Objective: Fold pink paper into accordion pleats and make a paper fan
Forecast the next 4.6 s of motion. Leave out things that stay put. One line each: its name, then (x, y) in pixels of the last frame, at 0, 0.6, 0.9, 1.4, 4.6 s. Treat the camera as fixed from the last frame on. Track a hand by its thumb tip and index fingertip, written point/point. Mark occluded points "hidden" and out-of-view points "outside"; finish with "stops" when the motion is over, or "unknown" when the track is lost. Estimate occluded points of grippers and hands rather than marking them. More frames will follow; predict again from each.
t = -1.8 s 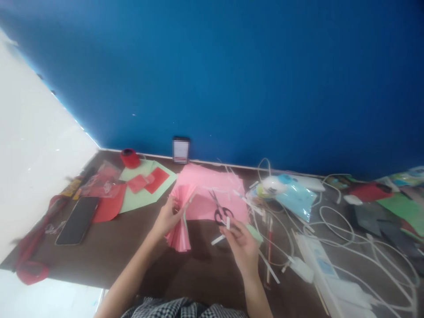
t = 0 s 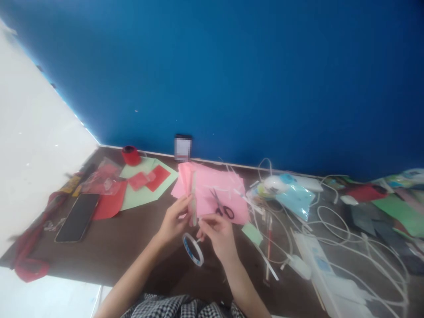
white and blue tape roll: (193, 249) (195, 238) (195, 238) (196, 239) (216, 231)
left hand: (191, 213)/(194, 196) (198, 220)/(200, 205) stops
right hand: (199, 222)/(200, 220) (200, 210)/(207, 204) (201, 210)/(208, 206) (201, 211)/(206, 209) (215, 218)/(215, 215)

